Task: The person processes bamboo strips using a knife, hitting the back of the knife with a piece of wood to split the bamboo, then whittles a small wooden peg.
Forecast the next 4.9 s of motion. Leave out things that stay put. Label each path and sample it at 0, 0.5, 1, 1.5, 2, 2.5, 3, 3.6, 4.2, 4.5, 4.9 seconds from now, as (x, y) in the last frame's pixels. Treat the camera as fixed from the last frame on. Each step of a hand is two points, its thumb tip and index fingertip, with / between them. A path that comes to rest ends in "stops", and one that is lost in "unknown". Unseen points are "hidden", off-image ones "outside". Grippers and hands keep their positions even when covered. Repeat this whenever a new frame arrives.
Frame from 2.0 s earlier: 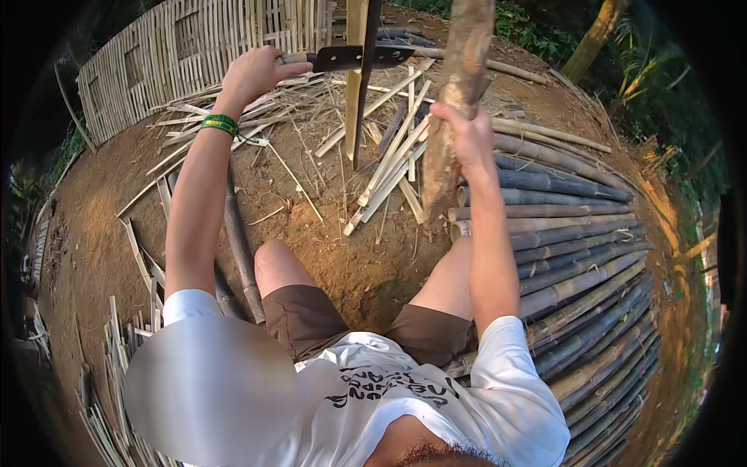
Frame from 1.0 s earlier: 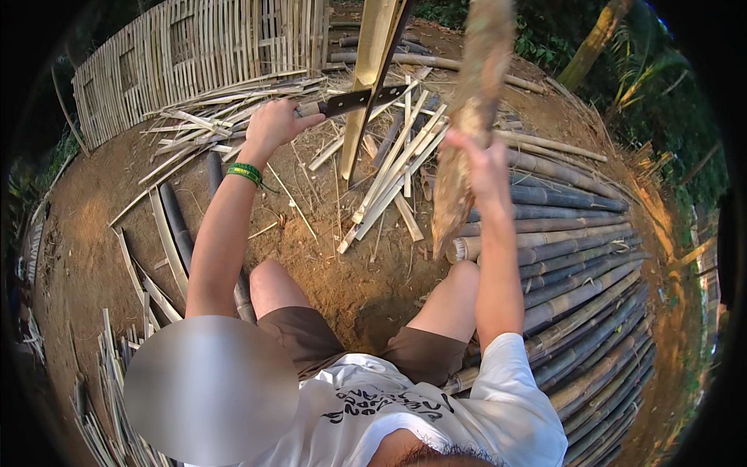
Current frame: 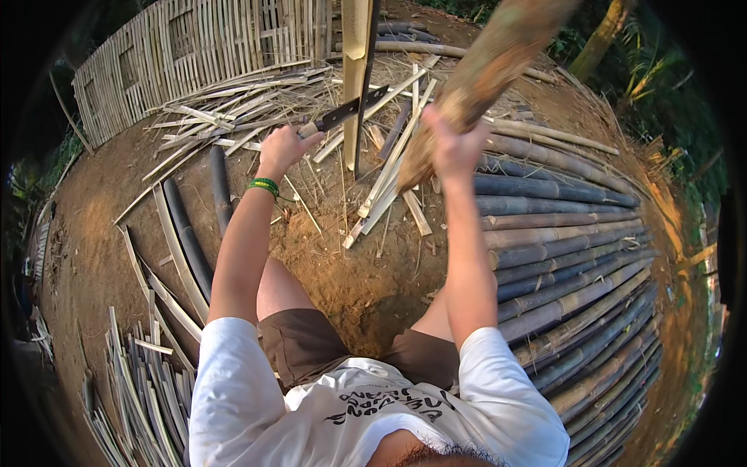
large knife with perforated blade and wooden handle: (335, 117) (334, 140) (343, 143) (350, 173) (365, 198) (353, 222) (371, 187) (336, 213) (340, 210) (347, 207) (355, 211)
rough wooden club: (479, 82) (433, 114) (522, 149) (504, 213) stops
dark half-split bamboo section: (355, 64) (355, 64) (355, 64) (355, 64) (355, 64) (292, 109) (294, 94) (307, 107) (277, 106) (321, 116) (321, 103)
left hand: (323, 137)/(294, 143) (326, 156)/(298, 165) (348, 154)/(325, 166) (335, 149)/(352, 172) (335, 76)/(275, 45) (272, 43)/(272, 52) (256, 26)/(277, 36) (264, 22)/(262, 31) (220, 40)/(232, 56) (276, 32)/(283, 51) (291, 9)/(293, 26)
right hand: (428, 109)/(435, 108) (413, 143)/(419, 146) (515, 188)/(532, 189) (363, 160)/(366, 172) (364, 221)/(375, 208) (348, 250)/(366, 242) (394, 231)/(394, 221) (331, 239)/(336, 235) (349, 238)/(351, 233) (350, 234)/(355, 230) (361, 244)/(361, 241)

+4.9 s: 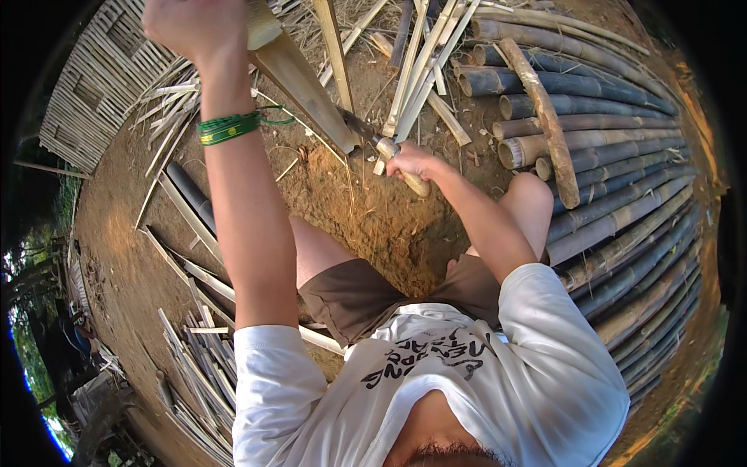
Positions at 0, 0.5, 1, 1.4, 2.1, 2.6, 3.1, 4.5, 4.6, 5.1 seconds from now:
large knife with perforated blade and wooden handle: (373, 137) (349, 143) (340, 158) (358, 138) (335, 143) (331, 142) (328, 154) (342, 147) (342, 143) (347, 157)
rough wooden club: (547, 117) (547, 117) (547, 117) (547, 117) (536, 108) (427, 68) (423, 58) (413, 117) (418, 108) (411, 148)
dark half-split bamboo section: (266, 41) (179, 99) (214, 60) (300, 70) stops
right hand: (389, 173)/(388, 169) (367, 169)/(368, 159) (323, 179)/(335, 175) (331, 148)/(320, 166) (534, 148)/(546, 145) (454, 150)/(458, 119) (434, 131)/(438, 105) (437, 171)/(444, 154) (440, 163)/(447, 144) (442, 195)/(448, 172)

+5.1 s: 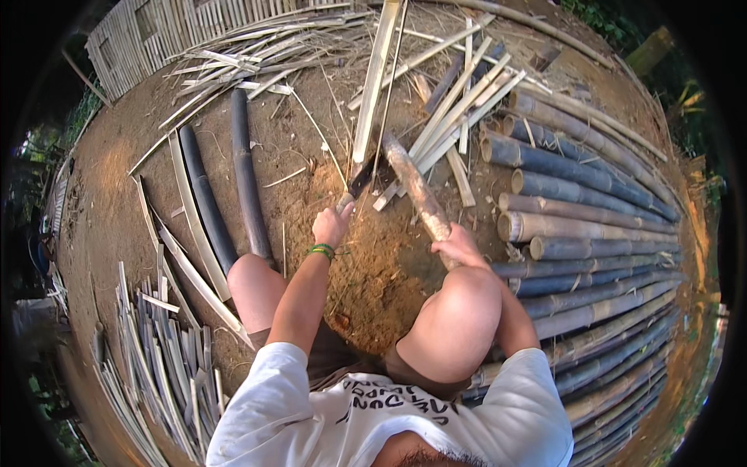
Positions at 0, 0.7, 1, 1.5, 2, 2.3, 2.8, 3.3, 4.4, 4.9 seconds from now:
large knife with perforated blade and wooden handle: (360, 181) (374, 181) (414, 195) (453, 252) (439, 255) (437, 242) (447, 233) (447, 233) (436, 241) (438, 231)
rough wooden club: (419, 196) (568, 234) (535, 196) stops
dark half-split bamboo section: (376, 70) (376, 70) (376, 70) (392, 105) (393, 103) (394, 111) (413, 172) (414, 72) hidden (228, 53)
left hand: (353, 203)/(334, 216) (365, 206)/(353, 221) (414, 223)/(414, 226) (371, 177)/(355, 173) (374, 173)/(356, 165) (369, 201)/(350, 200) (386, 289)/(360, 282) (352, 25)/(327, 12) unknown
right hand: (436, 248)/(448, 229) (529, 249)/(551, 242) (429, 217)/(420, 223) (460, 303)/(472, 285) (439, 314)/(452, 295) (428, 272)/(441, 254) (398, 188)/(393, 186) (390, 206)/(386, 190) (429, 275)/(441, 269) (430, 279)/(439, 274)

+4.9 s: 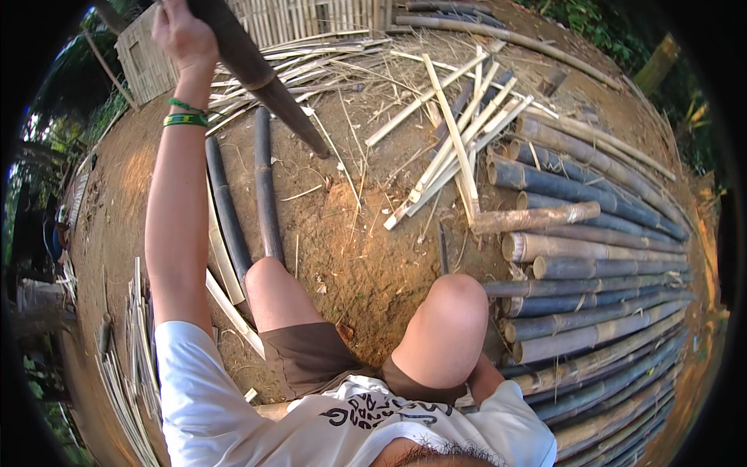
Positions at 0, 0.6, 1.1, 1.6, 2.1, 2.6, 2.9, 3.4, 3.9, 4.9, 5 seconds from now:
large knife with perforated blade and wooden handle: (444, 251) (482, 56) (353, 54) (346, 69) (443, 111) (370, 148) (367, 147) (368, 151) (379, 152) (348, 162) (351, 162)
dark half-split bamboo section: (257, 72) (250, 13) (270, 58) (258, 35) (327, 88) (329, 118) (329, 121) (327, 124) (330, 123) (331, 130) (336, 129)
left hand: outside (233, 19)/(240, 33) (284, 76)/(270, 77) (268, 56)/(267, 51) (337, 101)/(321, 89) (345, 123)/(324, 108) (349, 126)/(327, 113) (348, 130)/(326, 116) (335, 138)/(318, 107) (334, 151)/(321, 141) (335, 150)/(322, 140)
right hand: (434, 296)/(443, 293) (480, 188)/(471, 161) (378, 327)/(395, 264) (382, 357)/(406, 290) (408, 301)/(429, 260) (369, 288)/(389, 256) (368, 284)/(387, 256) (367, 283)/(386, 255) (374, 280)/(392, 263) (363, 297)/(389, 259) (365, 297)/(389, 260)

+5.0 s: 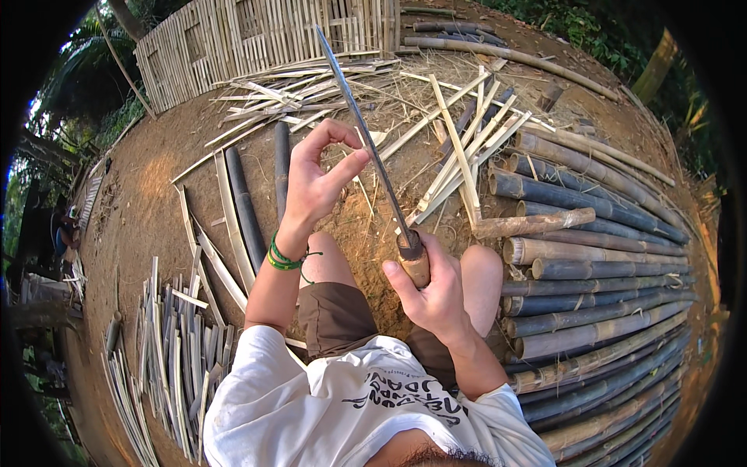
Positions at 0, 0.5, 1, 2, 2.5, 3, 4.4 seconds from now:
large knife with perforated blade and wooden handle: (378, 163) (382, 165) (381, 167) (383, 151) (393, 152) (390, 126) (310, 80)
dark half-split bamboo section: (371, 139) (358, 148) (365, 149) (364, 121) (364, 121) (364, 121) (379, 92)
left hand: (365, 155)/(355, 148) (363, 164)/(352, 149) (368, 166)/(356, 153) (344, 136)/(332, 107) (518, 56)/outside unknown
right hand: (386, 265)/(404, 239) (388, 264)/(405, 245) (387, 269)/(402, 253) (387, 245)/(403, 231) (394, 238)/(408, 227) (393, 222)/(408, 212) (335, 127)/(302, 149)

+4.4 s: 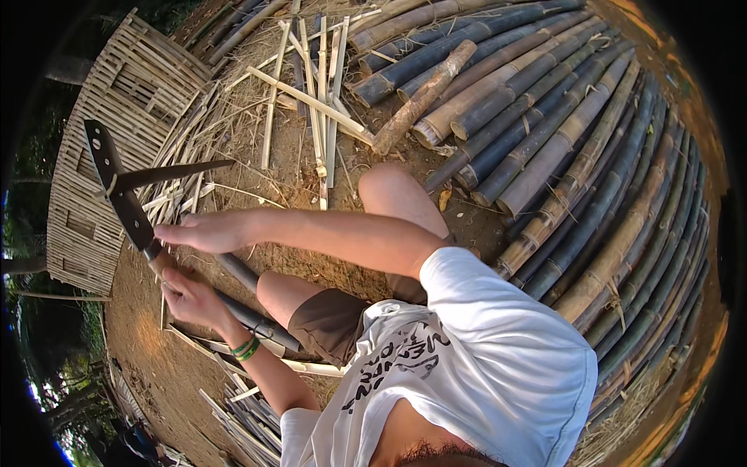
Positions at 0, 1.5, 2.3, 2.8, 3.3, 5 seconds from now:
large knife with perforated blade and wooden handle: (128, 210) (122, 312) (123, 311) (128, 281) (132, 219) (98, 228)
rough wooden club: (425, 96) (425, 96) (434, 97) (459, 105) (493, 104) (481, 75)
dark half-split bamboo section: (158, 175) (177, 199) (173, 201) (177, 194) (165, 181) (170, 153)
left hand: (165, 268)/(180, 267) (159, 353)/(156, 346) (163, 351)/(168, 349) (160, 331)/(166, 330) (146, 292)/(145, 290) (122, 292)/(128, 291)
right hand: (159, 228)/(171, 249) (469, 96)/(455, 76) (392, 121)/(405, 141) (444, 122)/(442, 127) (464, 128)/(467, 127) (430, 68)/(431, 76)

